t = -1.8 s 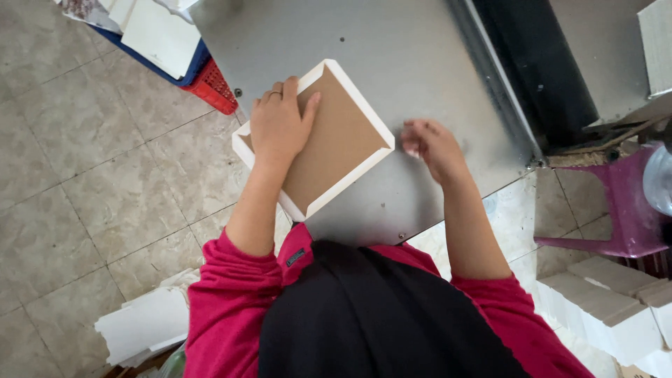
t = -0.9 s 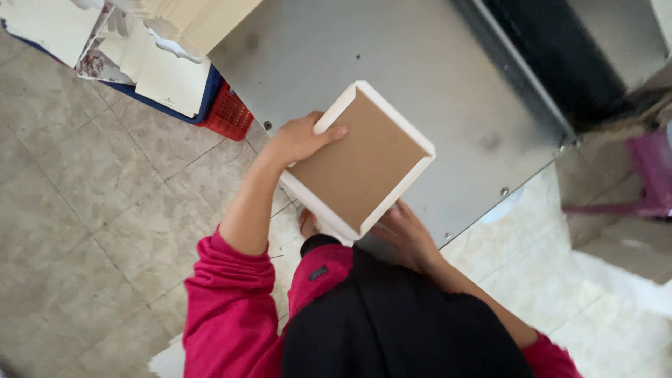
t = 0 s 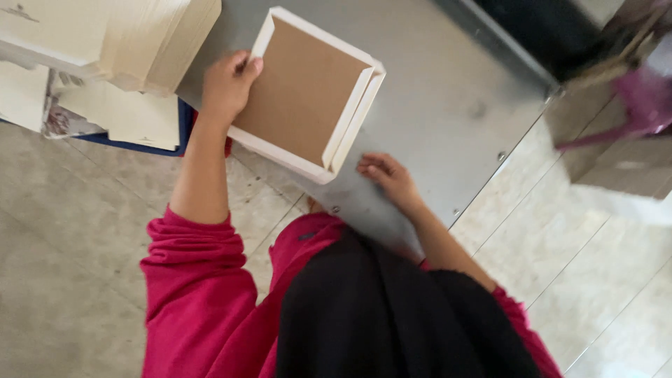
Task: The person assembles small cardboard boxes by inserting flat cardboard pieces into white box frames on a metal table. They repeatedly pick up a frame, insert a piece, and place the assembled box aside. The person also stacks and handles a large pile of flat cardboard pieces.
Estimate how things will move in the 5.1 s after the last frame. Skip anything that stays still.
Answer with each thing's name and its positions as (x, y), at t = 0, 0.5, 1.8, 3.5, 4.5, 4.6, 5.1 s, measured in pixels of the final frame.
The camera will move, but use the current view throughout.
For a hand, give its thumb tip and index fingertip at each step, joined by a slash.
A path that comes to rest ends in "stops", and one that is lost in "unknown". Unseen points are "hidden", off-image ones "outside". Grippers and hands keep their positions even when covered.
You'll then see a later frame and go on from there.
stack of white-edged cardboard panels: (304, 103) (331, 126) stops
white-edged cardboard panel: (301, 92) (399, 136) outside hidden hidden hidden hidden
white-edged cardboard panel: hidden (302, 96) (406, 86) hidden hidden hidden hidden
white-edged cardboard panel: hidden hidden (308, 83) outside hidden hidden hidden
white-edged cardboard panel: hidden hidden hidden (339, 110) outside outside outside
white-edged cardboard panel: hidden hidden hidden hidden (331, 119) (331, 119) (384, 83)
left hand: (256, 64)/(255, 71) (385, 97)/(386, 84) (348, 45)/(350, 27) (322, 81)/(305, 70) (316, 78)/(306, 76) (314, 77)/(306, 78) (356, 49)/(353, 47)
right hand: (369, 173)/(363, 163) (440, 142)/(424, 119) (443, 67)/(436, 57) outside/(513, 3) outside outside (426, 58)/(406, 38)

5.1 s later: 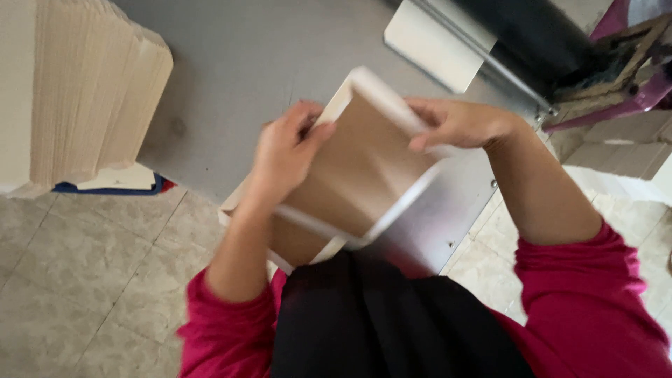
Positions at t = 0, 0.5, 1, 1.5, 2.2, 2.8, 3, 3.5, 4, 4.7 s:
white-edged cardboard panel: (359, 160) (460, 31) (426, 50) hidden hidden hidden hidden hidden hidden hidden
white-edged cardboard panel: hidden (314, 180) (346, 179) (467, 33) (457, 54) hidden hidden hidden hidden hidden
white-edged cardboard panel: hidden hidden hidden (291, 195) (367, 151) (477, 53) (439, 58) (445, 33) hidden hidden
white-edged cardboard panel: hidden hidden hidden hidden (299, 221) (330, 194) (328, 195) (368, 170) (405, 108) (459, 16)
white-edged cardboard panel: hidden hidden hidden hidden hidden hidden hidden (286, 188) (308, 183) (384, 149)
left hand: (323, 125)/(321, 118) (289, 141)/(281, 137) (332, 137)/(323, 142) (277, 156)/(269, 151) (338, 128)/(334, 126) (318, 186)/(279, 145) (323, 207)/(278, 166) (347, 169)/(330, 162) (288, 157)/(269, 140) (341, 123)/(344, 109)
right hand: (405, 131)/(381, 95) (470, 59)/(459, 50) (417, 140)/(390, 120) (526, 7)/(524, 7) (421, 144)/(397, 130) (558, 42)/(570, 35) (495, 85)/(490, 70) (402, 168)/(378, 134) unknown

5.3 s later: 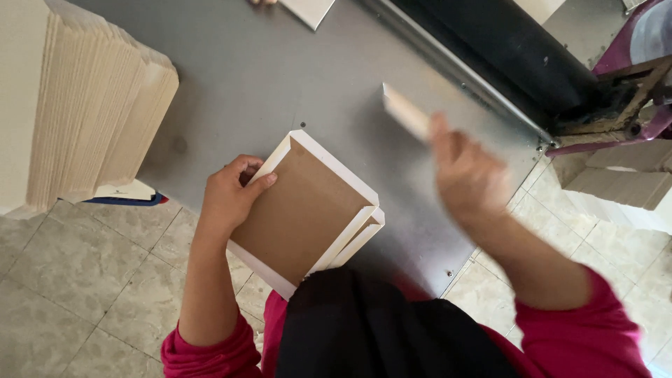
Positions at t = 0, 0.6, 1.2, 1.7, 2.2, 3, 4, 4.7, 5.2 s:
white-edged cardboard panel: (415, 118) (460, 72) hidden hidden hidden hidden hidden hidden hidden
white-edged cardboard panel: (299, 210) (374, 199) (447, 109) (469, 82) hidden hidden hidden hidden hidden
white-edged cardboard panel: hidden (293, 245) (311, 206) (376, 196) (411, 138) (461, 53) hidden hidden hidden
white-edged cardboard panel: hidden hidden hidden (299, 239) (309, 209) (401, 147) (459, 77) hidden hidden
white-edged cardboard panel: hidden hidden hidden hidden hidden (317, 237) (398, 183) (452, 70) hidden
white-edged cardboard panel: hidden hidden hidden hidden hidden hidden (301, 237) (295, 195) (461, 84)
left hand: (275, 176)/(265, 169) (336, 167)/(338, 152) (284, 167)/(275, 151) (347, 157)/(350, 146) (288, 172)/(275, 171) (324, 166)/(317, 145) (329, 179)/(318, 165) (255, 167)/(250, 164) (299, 186)/(272, 163)
right hand: (438, 123)/(451, 123) (397, 177)/(387, 155) (454, 117)/(463, 108) (404, 182)/(389, 151) unknown

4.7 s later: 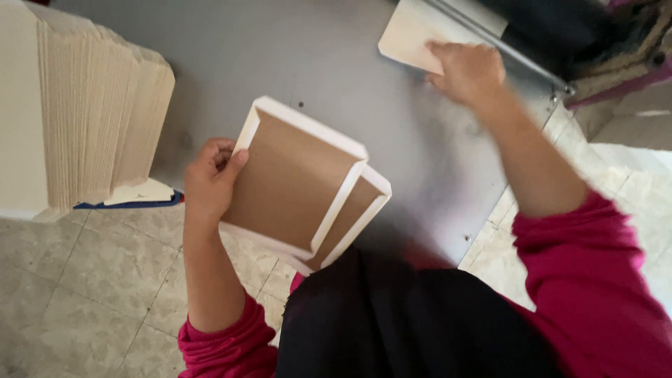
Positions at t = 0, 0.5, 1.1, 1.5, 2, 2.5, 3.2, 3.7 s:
white-edged cardboard panel: (292, 178) (449, 45) (437, 27) outside hidden hidden hidden hidden
white-edged cardboard panel: hidden (317, 206) (304, 180) (415, 73) (433, 37) (450, 15) hidden hidden
white-edged cardboard panel: hidden hidden hidden (317, 201) (301, 189) (377, 145) (434, 74) (452, 151)
left hand: (250, 157)/(246, 155) (295, 171)/(266, 151) (258, 158)/(257, 154) (293, 166)/(280, 150) (262, 159)/(256, 158) (307, 149)/(304, 138) (299, 162)/(281, 163) (291, 163)/(282, 163)
right hand: (430, 84)/(422, 61) (457, 40)/(467, 14) (401, 93)/(402, 76) (427, 76)/(422, 36) (416, 82)/(402, 59) (396, 119)/(395, 91) (468, 63)/(474, 24) (476, 161)/(503, 149)

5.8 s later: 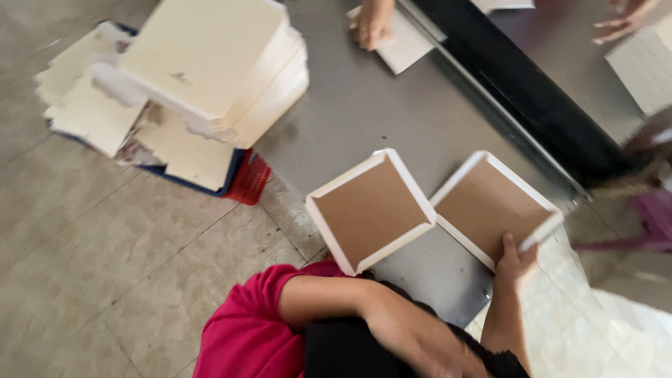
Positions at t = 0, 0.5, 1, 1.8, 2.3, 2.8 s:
white-edged cardboard panel: (494, 213) (555, 131) (520, 116) (560, 85) hidden hidden
white-edged cardboard panel: (371, 210) (371, 210) (370, 201) (347, 187) (392, 180) (529, 111)
white-edged cardboard panel: hidden hidden hidden (363, 182) (377, 185) (374, 178)
left hand: (459, 363)/outside (390, 189)/(399, 177) (369, 170)/(353, 160) (331, 153)/(330, 143) (354, 152)/(359, 139) (366, 153)/(349, 129)
right hand: (510, 235)/(518, 240) (587, 144)/(604, 131) (517, 139)/(525, 140) (472, 148)/(461, 136) (451, 163)/(434, 139) (537, 133)/(545, 117)

